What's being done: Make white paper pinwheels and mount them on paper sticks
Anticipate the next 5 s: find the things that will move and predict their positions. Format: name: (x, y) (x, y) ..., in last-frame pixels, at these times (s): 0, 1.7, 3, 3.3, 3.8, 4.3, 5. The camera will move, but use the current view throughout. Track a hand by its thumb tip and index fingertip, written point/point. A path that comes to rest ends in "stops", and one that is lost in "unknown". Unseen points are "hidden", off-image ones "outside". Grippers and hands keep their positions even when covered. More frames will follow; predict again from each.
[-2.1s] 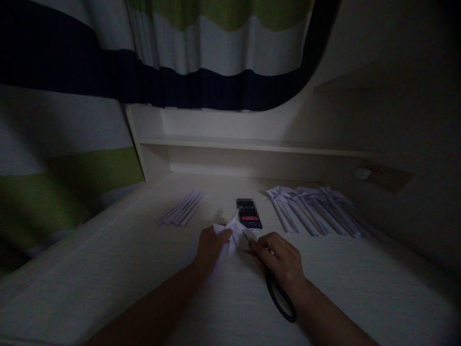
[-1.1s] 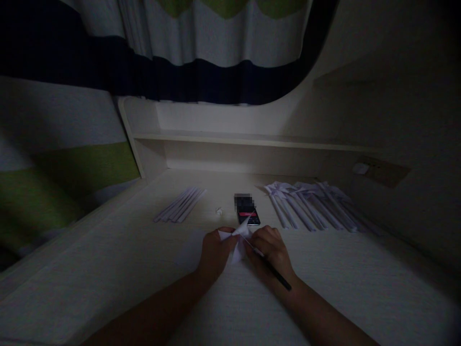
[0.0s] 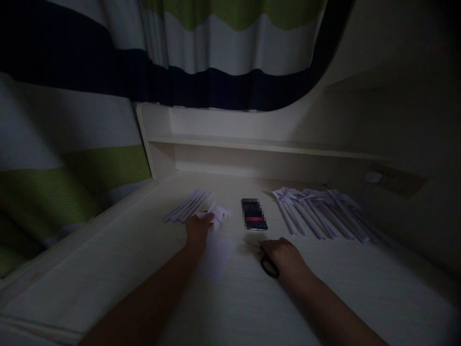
black-handled scissors: (264, 257) (261, 271) stops
white paper pinwheel head: (216, 216) (209, 216) (248, 242) (248, 243) (248, 244) (251, 240) (248, 239)
left hand: (215, 214)/(213, 214) (208, 214)/(207, 215) (247, 243)/(247, 245) (247, 242)/(246, 242) (247, 244)/(247, 245) (246, 244)/(249, 240) (243, 244)/(247, 240)
right hand: (262, 249)/(262, 253) (248, 214)/(242, 207) (258, 247)/(253, 248) (258, 246)/(253, 248) (258, 247)/(255, 253) (260, 245)/(254, 251) (256, 247)/(247, 249)

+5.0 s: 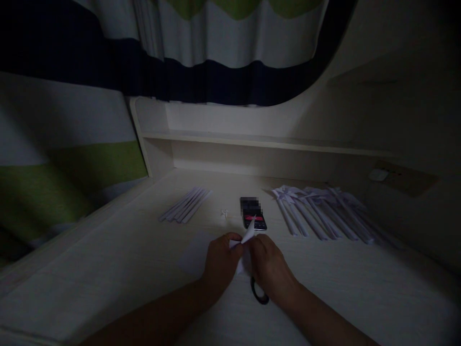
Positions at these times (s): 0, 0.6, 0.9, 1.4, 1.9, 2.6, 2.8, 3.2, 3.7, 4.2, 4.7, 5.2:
white paper pinwheel head: (246, 241) (250, 240) (245, 240) (247, 242) (249, 239) (262, 236) (272, 228) (267, 232) (274, 229) (281, 231) (278, 235) (275, 238)
rolled paper stick: (198, 206) (198, 206) (198, 206) (198, 206) (198, 206) (198, 206) (198, 206) (198, 203) (207, 196) (230, 222) (237, 249) (230, 260)
left hand: (240, 246)/(244, 241) (244, 247)/(249, 244) (244, 240)/(243, 240) (245, 245)/(246, 243) (248, 241)/(245, 240) (223, 215)/(230, 217) (215, 228)/(216, 226) (193, 216)/(193, 213) (199, 211)/(204, 211) (232, 239)/(240, 220) (247, 236)/(250, 242) (239, 229)/(244, 243)
right hand: (254, 250)/(244, 251) (254, 245)/(250, 250) (251, 246)/(247, 238) (256, 246)/(250, 246) (268, 240)/(263, 233) (270, 237)/(268, 233) (280, 229)/(280, 226) (274, 234)/(274, 231) (278, 229)/(279, 228) (284, 227)/(284, 224) (280, 229)/(280, 226) (276, 230)/(275, 229)

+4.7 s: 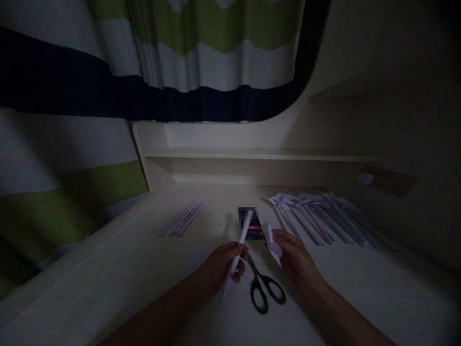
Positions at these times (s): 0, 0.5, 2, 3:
white paper pinwheel head: (272, 242) (270, 246) (262, 244) (251, 258)
rolled paper stick: (236, 259) (229, 270) (236, 279) (232, 290)
left hand: (244, 245)/(247, 251) (236, 238)/(242, 252) (249, 248)/(252, 261) (248, 250)/(255, 257)
right hand: (274, 237)/(274, 234) (270, 238)/(270, 237) (268, 244)/(267, 246) (261, 258)/(258, 259)

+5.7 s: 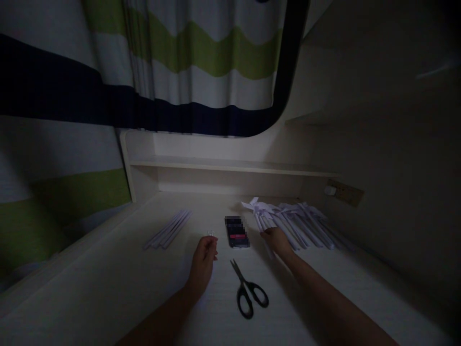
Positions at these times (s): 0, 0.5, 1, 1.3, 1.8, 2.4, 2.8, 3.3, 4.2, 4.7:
white paper pinwheel head: (254, 207) (242, 210) (248, 213) stops
rolled paper stick: (265, 235) (250, 229) (254, 233) stops
white paper square: (200, 286) (200, 286) (200, 286) (200, 286) (200, 286) (197, 277) (196, 271) (230, 258) (232, 251) (231, 248)
left hand: (215, 242)/(217, 241) (217, 246)/(218, 244) (218, 246)/(218, 245) (217, 246)/(217, 244) (201, 267)/(202, 255) (198, 278)/(205, 259) (200, 260)/(192, 256) (221, 244)/(222, 245) (232, 257)/(228, 256) (225, 252)/(223, 255)
right hand: (261, 232)/(261, 233) (248, 230)/(250, 228) (254, 230)/(257, 227) (256, 229)/(258, 230) (240, 272)/(236, 277) (234, 280)/(232, 289) (237, 274)/(233, 282) (230, 275)/(226, 260) (240, 259)/(232, 258) (249, 250)/(248, 250)

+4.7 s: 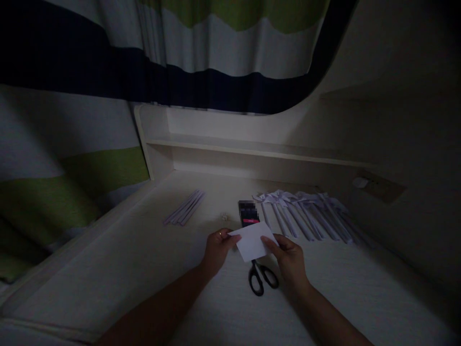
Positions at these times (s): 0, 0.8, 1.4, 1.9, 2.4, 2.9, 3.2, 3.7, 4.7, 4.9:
black-handled scissors: (258, 269) (258, 269) (258, 269) (256, 263) (267, 252) (259, 246) (255, 246) stops
white paper square: (253, 241) (252, 255) (257, 237) (231, 218) (225, 212) (224, 213) (229, 214) (230, 216) (234, 218) (235, 218)
left hand: (240, 237)/(237, 239) (248, 258)/(248, 261) (255, 249)/(256, 245) (233, 226)/(237, 237) (234, 227)/(235, 230) (235, 227)/(237, 232) (238, 230)/(239, 232) (240, 231)/(240, 233) (242, 234)/(244, 235) (243, 235)/(245, 237)
right hand: (264, 238)/(262, 237) (263, 245)/(260, 250) (271, 234)/(270, 244) (263, 276)/(264, 273) (273, 271)/(269, 258) (259, 254)/(255, 250) (254, 257)/(252, 253) stops

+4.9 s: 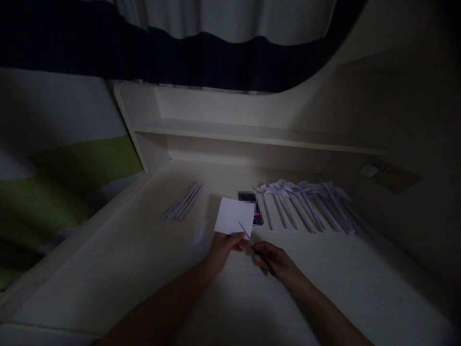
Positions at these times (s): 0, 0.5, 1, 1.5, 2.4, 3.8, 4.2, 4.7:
black-handled scissors: (256, 249) (256, 249) (266, 245) (282, 237) (277, 238) (256, 251) stops
white paper square: (235, 217) (235, 219) (228, 218) (255, 248) (243, 220) (231, 214) (236, 216) (237, 216)
left hand: (244, 233)/(245, 234) (244, 233)/(245, 232) (228, 225)/(229, 226) (245, 242)/(250, 240) (250, 239)/(251, 245) (243, 230)/(247, 238) (247, 235)/(249, 242) (247, 235)/(248, 241)
right hand: (254, 257)/(253, 251) (255, 258)/(255, 252) (264, 246)/(258, 241) (270, 245)/(274, 235) (264, 243)/(267, 234) (253, 259)/(249, 252) (255, 257)/(247, 248) (253, 258)/(246, 249)

